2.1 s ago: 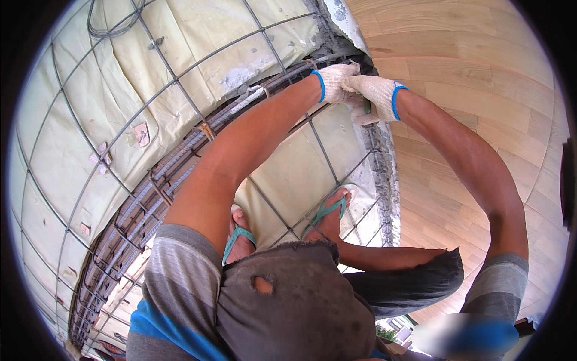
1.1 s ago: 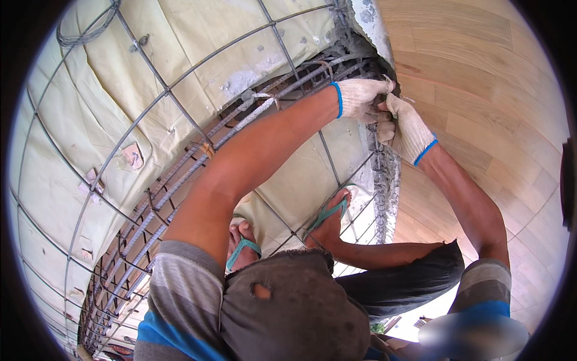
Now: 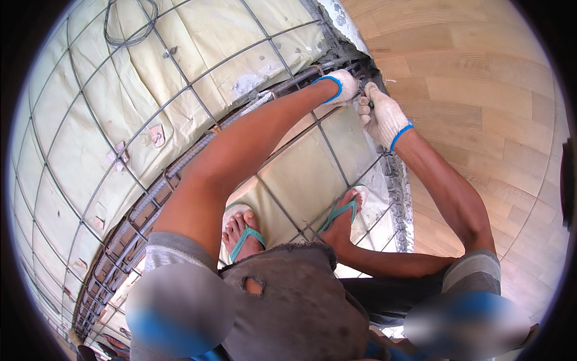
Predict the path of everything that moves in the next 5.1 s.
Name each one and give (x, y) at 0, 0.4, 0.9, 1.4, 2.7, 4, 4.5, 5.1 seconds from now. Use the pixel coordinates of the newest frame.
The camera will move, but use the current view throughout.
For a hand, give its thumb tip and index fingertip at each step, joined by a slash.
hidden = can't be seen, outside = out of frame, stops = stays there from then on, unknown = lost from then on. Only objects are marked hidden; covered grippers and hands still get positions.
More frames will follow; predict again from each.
green-handled pincers: (367, 96) (346, 154) (279, 206) (280, 205) (278, 204) stops
left hand: (355, 92)/(345, 94) (333, 143)/(325, 153) (266, 214)/(267, 205) (264, 215)/(265, 210) (262, 215)/(263, 210) (261, 215)/(264, 210) (261, 215)/(264, 209) (259, 210)/(264, 206)
right hand: (368, 83)/(366, 92) (364, 163)/(362, 156) (352, 98)/(366, 83) (357, 96)/(368, 76) (359, 80)/(380, 64) (354, 84)/(379, 73) (358, 80)/(373, 81) (339, 99)/(355, 84)

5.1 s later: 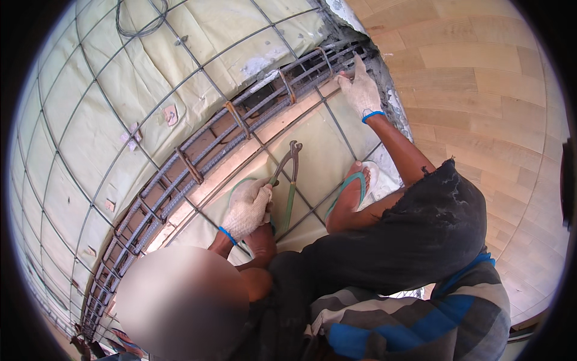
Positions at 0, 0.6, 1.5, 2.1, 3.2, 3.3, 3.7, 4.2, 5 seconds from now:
green-handled pincers: (286, 176) (334, 146) (326, 116) (363, 75) (356, 69) (357, 71) (361, 68) (364, 73) (357, 70)
left hand: (269, 184)/(274, 183) (331, 166)/(336, 151) (300, 85)/(284, 62) (298, 87)/(282, 64) (297, 87)/(284, 65) (297, 87)/(284, 65) (296, 88)/(284, 66) (296, 88)/(285, 67) (298, 86)/(289, 63)
right hand: (339, 77)/(354, 64) (330, 135)/(312, 137) (324, 126)/(305, 127) (371, 73)/(358, 76) (358, 55)/(351, 65) (359, 56)/(352, 66) (362, 56)/(355, 62) (354, 68)/(355, 75) (349, 51)/(357, 64)

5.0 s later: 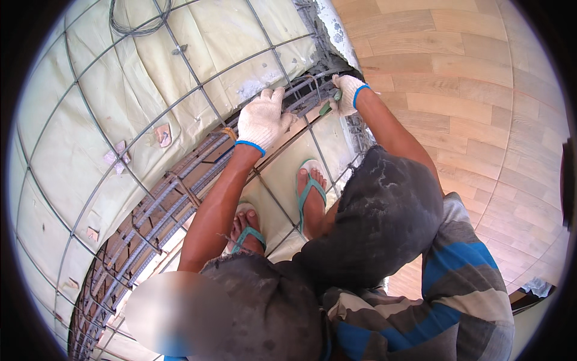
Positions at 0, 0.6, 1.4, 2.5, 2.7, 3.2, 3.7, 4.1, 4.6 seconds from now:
green-handled pincers: (335, 96) (340, 91) (349, 98) (346, 103) (346, 104) (339, 103) (348, 99) (352, 112) (349, 96)
left hand: (288, 113)/(279, 88) (286, 113)/(278, 90) (287, 114)/(278, 90) (286, 113)/(274, 90) (285, 113)/(274, 90) (284, 114)/(274, 92) (286, 112)/(275, 89) (321, 106)/(310, 83) (348, 84)/(349, 99)
right hand: (331, 77)/(336, 89) (337, 79)/(336, 88) (341, 81)/(344, 92) (346, 92)/(342, 103) (349, 96)/(342, 104) (343, 101)/(335, 104) (349, 96)/(341, 95) (361, 105)/(356, 93) (356, 98)/(345, 90)

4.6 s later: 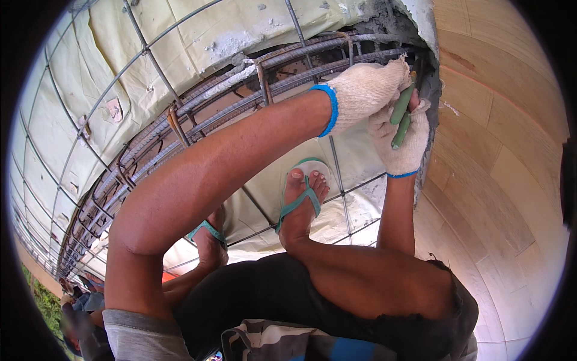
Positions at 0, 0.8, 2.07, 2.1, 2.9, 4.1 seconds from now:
green-handled pincers: (408, 90) (413, 127) (409, 121) (408, 120) (406, 116) (414, 106)
left hand: (411, 71)/(407, 95) (437, 87)/(437, 101) (427, 101)/(414, 106) (425, 104)/(409, 106) (430, 101)/(408, 114) (430, 87)/(419, 105)
right hand: (419, 97)/(405, 77) (436, 112)/(439, 114) (420, 108)/(399, 106) (420, 105)/(398, 103) (396, 125)/(389, 125) (428, 108)/(405, 104)

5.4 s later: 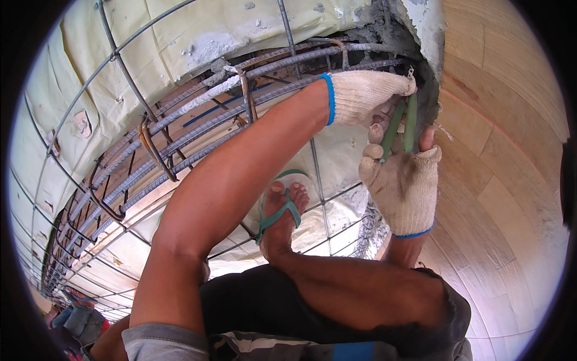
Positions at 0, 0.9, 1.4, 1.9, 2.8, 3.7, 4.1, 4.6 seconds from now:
green-handled pincers: (405, 108) (407, 112) (401, 114) (402, 113) (401, 112) (402, 110) (409, 120) (402, 107)
left hand: (413, 88)/(414, 100) (411, 100)/(408, 110) (414, 105)/(409, 116) (413, 104)/(406, 116) (405, 100)/(394, 113) (401, 91)/(397, 110) (411, 99)/(393, 102) (404, 89)/(393, 104)
right hand: (435, 127)/(397, 114) (424, 130)/(391, 104) (403, 139)/(388, 121) (420, 127)/(398, 111) (414, 122)/(396, 108) (399, 123)/(378, 108) (414, 129)/(398, 104) (411, 102)/(393, 86)

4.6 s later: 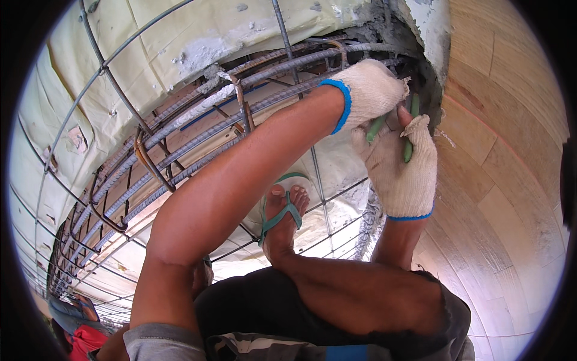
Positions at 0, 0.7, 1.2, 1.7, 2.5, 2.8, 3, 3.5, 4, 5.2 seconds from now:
green-handled pincers: (403, 110) (406, 112) (408, 110) (408, 112) (404, 116) (402, 118) (403, 121) (415, 121) (414, 121) (409, 124)
left hand: (405, 91)/(394, 106) (398, 90)/(384, 94) (387, 98)/(380, 100) (393, 100)/(385, 94) (433, 95)/(433, 111) (426, 106)/(416, 118) (429, 109)/(408, 117) (429, 109)/(426, 120) (421, 107)/(413, 115) (412, 104)/(392, 102)
right hand: (413, 107)/(394, 90) (403, 125)/(383, 103) (402, 130)/(392, 129) (385, 148)/(385, 139) (435, 135)/(442, 120) (430, 138)/(406, 118) (418, 130)/(396, 115) (426, 154)/(410, 114) (422, 125)/(401, 111) (428, 126)/(407, 109)

